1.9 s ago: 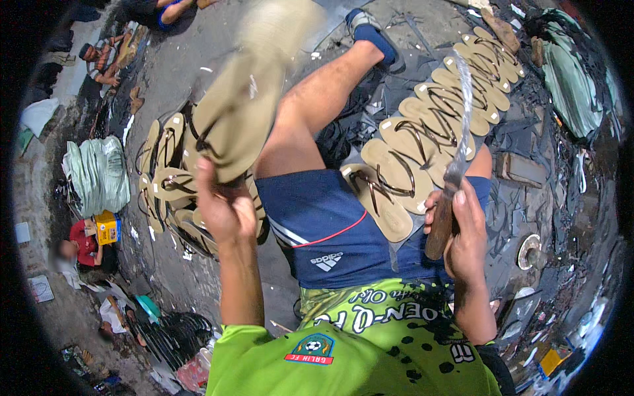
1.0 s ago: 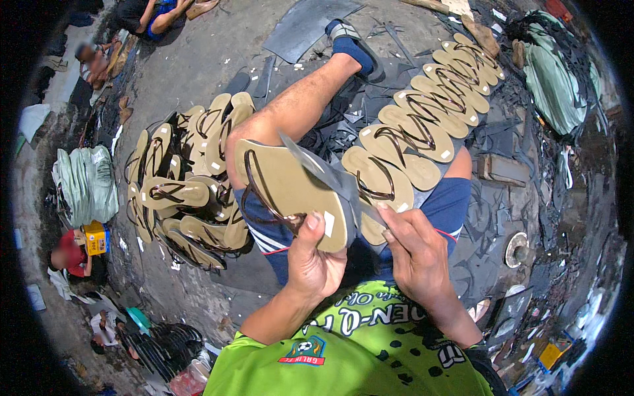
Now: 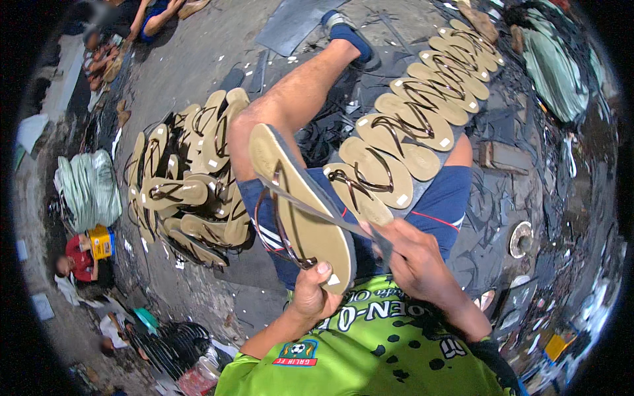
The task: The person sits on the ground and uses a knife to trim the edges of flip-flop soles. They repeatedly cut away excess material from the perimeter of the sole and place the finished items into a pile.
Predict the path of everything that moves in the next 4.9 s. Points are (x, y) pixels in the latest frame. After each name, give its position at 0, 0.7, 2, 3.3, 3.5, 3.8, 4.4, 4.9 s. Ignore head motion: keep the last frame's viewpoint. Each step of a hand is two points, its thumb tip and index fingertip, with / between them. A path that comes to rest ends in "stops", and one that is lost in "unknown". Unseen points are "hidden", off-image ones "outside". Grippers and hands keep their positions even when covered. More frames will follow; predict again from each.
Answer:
long knife with wooden handle: (351, 228) (297, 181) (420, 181) (369, 244) (355, 233) (326, 199) (298, 170) (303, 172)
tan flip-flop with brown straps: (302, 210) (303, 218) (140, 177) stops
tan flip-flop with brown straps: (357, 196) (357, 196) (347, 186) (296, 238) (295, 233) (293, 226) (285, 247) (264, 300)
tan flip-flop with brown straps: (376, 172) (376, 172) (376, 160) (338, 185) (339, 183) (342, 180) (360, 187) (360, 187)
grey rubber sheet with a row of flip-flops: (426, 101) (426, 101) (434, 100) (404, 114) (405, 113) (408, 110) (414, 105) (414, 105)
left hand: (315, 261)/(335, 248) (323, 273)/(341, 264) (370, 190)/(377, 191) (312, 224)/(329, 216) (313, 223)/(331, 215) (314, 220)/(331, 214) (313, 244)/(327, 241) (304, 301)/(309, 289)
right hand: (390, 250)/(368, 220) (343, 214)/(319, 176) (417, 206)/(407, 196) (383, 270)/(382, 258) (365, 260)/(365, 246) (336, 244)/(331, 218) (332, 185)/(316, 179) (308, 182)/(308, 194)

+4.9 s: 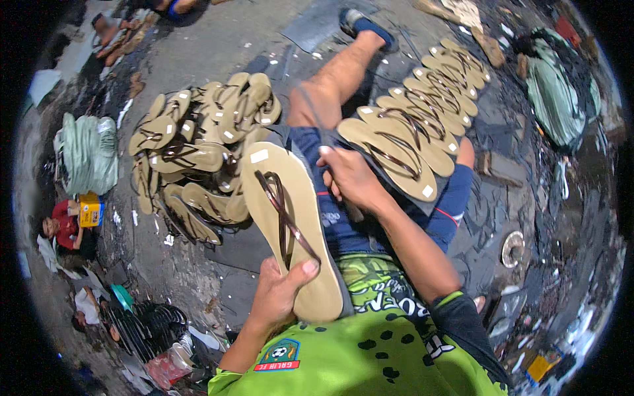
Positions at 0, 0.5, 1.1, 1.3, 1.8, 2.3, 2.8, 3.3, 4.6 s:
long knife with wooden handle: (323, 144) (361, 166) (368, 243) (368, 215) (326, 154) (327, 149) (412, 155) (377, 202) (317, 154)
tan flip-flop with brown straps: (291, 230) (315, 234) (311, 223) (322, 219) (327, 195) (346, 201) (243, 91) (309, 132) (310, 172)
left hand: (316, 260)/(320, 252) (260, 175)/(291, 175) (279, 160)/(308, 162) (299, 163)/(320, 165) (325, 158)/(338, 155) (350, 174)/(357, 176) (233, 139)/(240, 126) (309, 153)/(321, 145) (319, 220)/(330, 199)
right hand: (328, 151)/(323, 167) (359, 217)/(351, 201) (392, 260)/(386, 236) (392, 236)/(386, 208) (370, 175)/(358, 151) (366, 152)/(359, 157) (422, 172)/(414, 151) (393, 227)/(396, 197) (345, 179)/(333, 151)

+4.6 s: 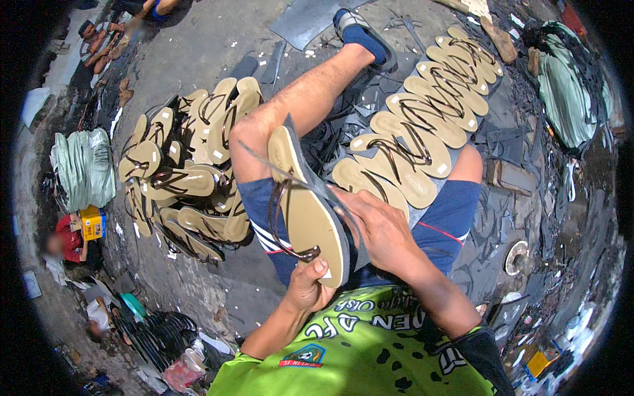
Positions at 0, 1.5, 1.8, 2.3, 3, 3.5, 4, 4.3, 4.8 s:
long knife with wooden handle: (315, 190) (370, 222) (354, 189) (337, 189) (337, 161) (370, 199) (416, 221) (389, 242) (378, 250)
tan flip-flop with brown straps: (307, 208) (330, 257) (327, 243) (329, 231) (336, 234) (330, 220) (366, 190) (350, 208) (338, 212)
left hand: (319, 265)/(330, 235) (314, 199)/(338, 201) (323, 201)/(347, 199) (340, 221)/(358, 210) (340, 186)/(355, 189) (345, 230)/(374, 218) (381, 191)/(396, 186) (361, 231)/(374, 217) (353, 255)/(362, 226)
right hand: (347, 217)/(333, 187) (395, 242)/(391, 219) (387, 225)/(377, 190) (404, 212)/(371, 180) (421, 194)/(389, 156) (401, 233)/(409, 200) (429, 250)/(441, 227) (418, 276)/(422, 247) (411, 280)/(408, 249)

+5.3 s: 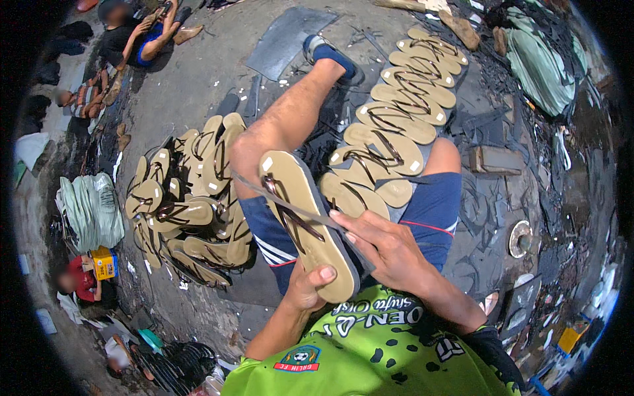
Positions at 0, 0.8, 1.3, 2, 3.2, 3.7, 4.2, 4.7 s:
long knife with wooden handle: (317, 218) (443, 190) (408, 168) (391, 260) (342, 234) (330, 207) (382, 256) (351, 249)
tan flip-flop with brown straps: (307, 226) (138, 198) stops
tan flip-flop with brown straps: (354, 198) (352, 202) (351, 191) (306, 252) (290, 251) (282, 277) (284, 284) (290, 269)
grey rubber sheet with a row of flip-flops: (404, 111) (404, 111) (408, 104) (384, 133) (383, 139) (399, 124) stops
left hand: (330, 272)/(339, 235) (351, 216)/(353, 212) (356, 185)/(364, 184) (303, 249)/(322, 241) (306, 269)/(320, 263) (296, 298)/(299, 258) (266, 230)/(294, 227) (285, 226)/(310, 232)
right hand: (354, 241)/(338, 213) (441, 206)/(435, 196) (421, 183)/(424, 170) (398, 290)/(394, 274) (323, 238)/(318, 224) (319, 260)/(323, 250) (379, 296)/(372, 270) (379, 257)/(368, 237)

